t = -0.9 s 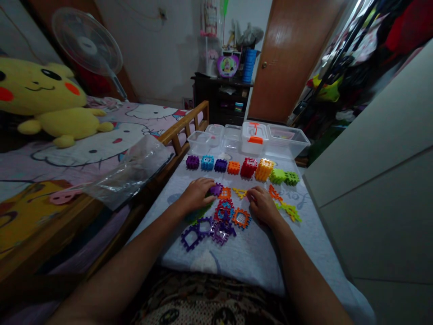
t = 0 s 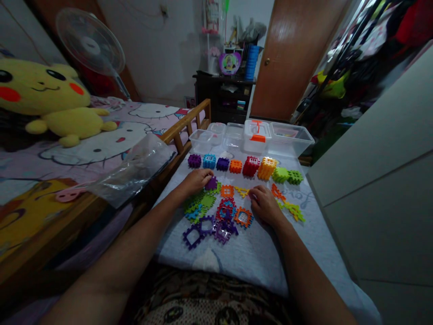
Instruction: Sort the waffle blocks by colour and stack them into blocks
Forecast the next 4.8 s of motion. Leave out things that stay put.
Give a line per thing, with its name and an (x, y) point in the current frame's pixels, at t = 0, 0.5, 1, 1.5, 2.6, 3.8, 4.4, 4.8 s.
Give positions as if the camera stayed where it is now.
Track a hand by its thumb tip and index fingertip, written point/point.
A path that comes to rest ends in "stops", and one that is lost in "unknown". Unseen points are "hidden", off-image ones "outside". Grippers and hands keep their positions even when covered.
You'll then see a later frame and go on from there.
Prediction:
purple waffle block: (211, 183) (211, 181) (206, 173) (193, 158) stops
orange waffle block: (244, 217) (244, 217) (244, 217) (244, 217) (244, 217) (244, 216) (251, 196) (260, 194)
dark purple waffle frame: (206, 226) (206, 226) (206, 226) (206, 226) (206, 226) (222, 223) (232, 209) (216, 207)
purple waffle block: (222, 231) (222, 231) (222, 231) (222, 231) (222, 231) (226, 224) (233, 214) (232, 216)
left hand: (211, 177)/(213, 178) (210, 188)/(215, 177) (206, 181)/(210, 169) (189, 164)/(195, 154) (192, 223)/(196, 192) (228, 235)/(227, 203) (233, 215)/(233, 196) (206, 179)/(205, 177)
right hand: (253, 199)/(248, 197) (252, 198)/(248, 197) (252, 197)/(248, 197) (252, 197)/(247, 196) (251, 197)/(247, 198) (240, 223)/(234, 200) (251, 199)/(250, 199) (261, 190)/(258, 188)

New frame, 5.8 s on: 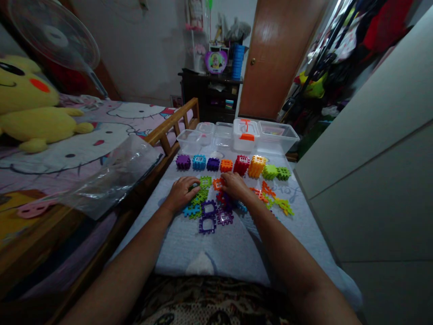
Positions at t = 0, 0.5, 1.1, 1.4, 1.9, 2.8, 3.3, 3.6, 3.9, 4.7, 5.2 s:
orange waffle block: (219, 184) (232, 183) (244, 195) (253, 188) (253, 192) (254, 192) (253, 192) (254, 186) (226, 163) stops
right hand: (223, 185)/(221, 182) (238, 180)/(236, 182) (239, 202)/(240, 195) (250, 192)/(251, 182) (251, 196)/(254, 189) (252, 197)/(255, 189) (251, 197)/(255, 190) (250, 191)/(254, 182) (228, 171)/(229, 160) (225, 170)/(227, 160) (227, 166)/(226, 156)

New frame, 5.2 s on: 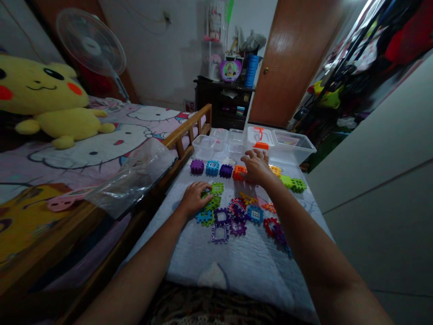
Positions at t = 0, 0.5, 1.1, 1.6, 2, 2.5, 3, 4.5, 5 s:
green waffle block: (218, 188) (218, 188) (218, 188) (225, 193) (222, 193) (221, 196) (221, 196) (222, 196) (221, 204)
solid green waffle block: (214, 201) (214, 201) (214, 201) (214, 201) (214, 201) (218, 210) stops
left hand: (212, 196)/(212, 191) (212, 195)/(212, 188) (217, 194)/(215, 181) (224, 199)/(229, 187) (220, 195)/(225, 191) (217, 221)/(218, 197) (213, 201)/(214, 203) (220, 197)/(228, 185) (223, 210)/(225, 193)
right hand: (242, 174)/(241, 164) (256, 201)/(255, 202) stops

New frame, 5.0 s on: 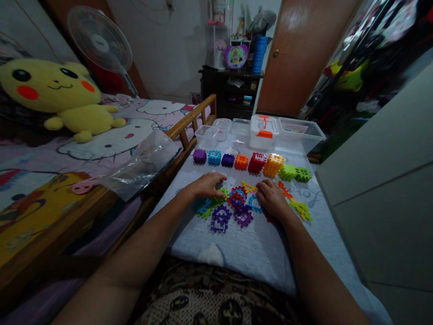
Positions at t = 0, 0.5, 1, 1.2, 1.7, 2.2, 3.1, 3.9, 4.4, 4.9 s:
green waffle block: hidden hidden (204, 187) (205, 188) (207, 188) (224, 181) (225, 182) (224, 180) (305, 164) (305, 171)
green waffle block: (223, 192) (223, 190) hidden hidden hidden hidden (207, 188) stops
left hand: (224, 198)/(226, 182) (223, 198)/(227, 183) (204, 188)/(202, 176) (205, 191)/(203, 179) (209, 195)/(206, 182) (225, 188)/(231, 171) (215, 181)/(222, 166) (207, 177)/(209, 172) stops
right hand: (257, 192)/(255, 189) (258, 191)/(255, 190) (258, 191)/(255, 190) (257, 192)/(255, 190) (258, 192)/(255, 190) (258, 192)/(256, 190) (241, 187)/(239, 181) (224, 188)/(227, 177) (303, 172)/(303, 158) (308, 179)/(301, 167)

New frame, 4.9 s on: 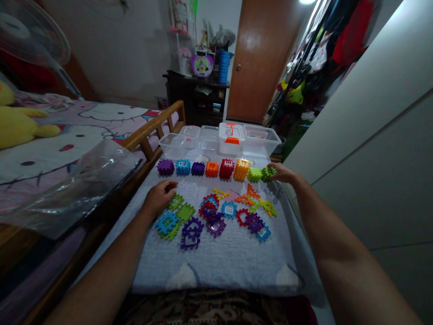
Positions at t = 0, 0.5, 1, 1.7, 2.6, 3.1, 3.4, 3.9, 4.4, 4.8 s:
light blue waffle block: (166, 222) (166, 222) (166, 222) (166, 222) (164, 228) (165, 218) (172, 186) (184, 161) stops
green waffle block: (176, 202) (176, 202) (176, 202) (176, 202) (185, 201) stops
left hand: (176, 190)/(177, 186) (176, 190)/(177, 186) (178, 191)/(179, 187) (178, 207)/(181, 196) (175, 218)/(178, 201) (160, 229)/(173, 206) (171, 197)/(177, 179) (178, 168)/(187, 157) stops
right hand: (272, 179)/(266, 169) (269, 181)/(265, 165) (268, 181)/(271, 163) (237, 199)/(233, 196) stops

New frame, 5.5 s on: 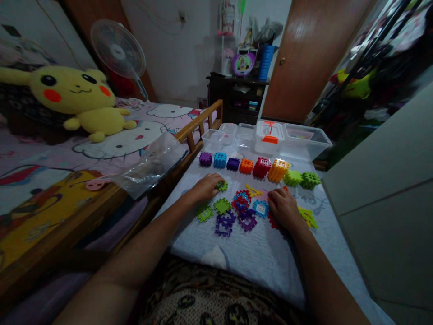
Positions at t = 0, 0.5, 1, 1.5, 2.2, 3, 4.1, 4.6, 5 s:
solid green waffle block: (223, 206) (224, 207) (226, 205) (215, 197) (217, 196) (221, 186) stops
green waffle block: (205, 213) (205, 213) (205, 213) (205, 213) (205, 213) (205, 213) (203, 214) (206, 202) (205, 202)
left hand: (216, 192)/(225, 186) (215, 212)/(223, 211) (221, 209)/(222, 210) (218, 191)/(221, 191) (213, 206)/(221, 196) (218, 194)/(222, 180) (201, 223)/(203, 208) (205, 195)/(211, 195) (203, 210)/(207, 195)

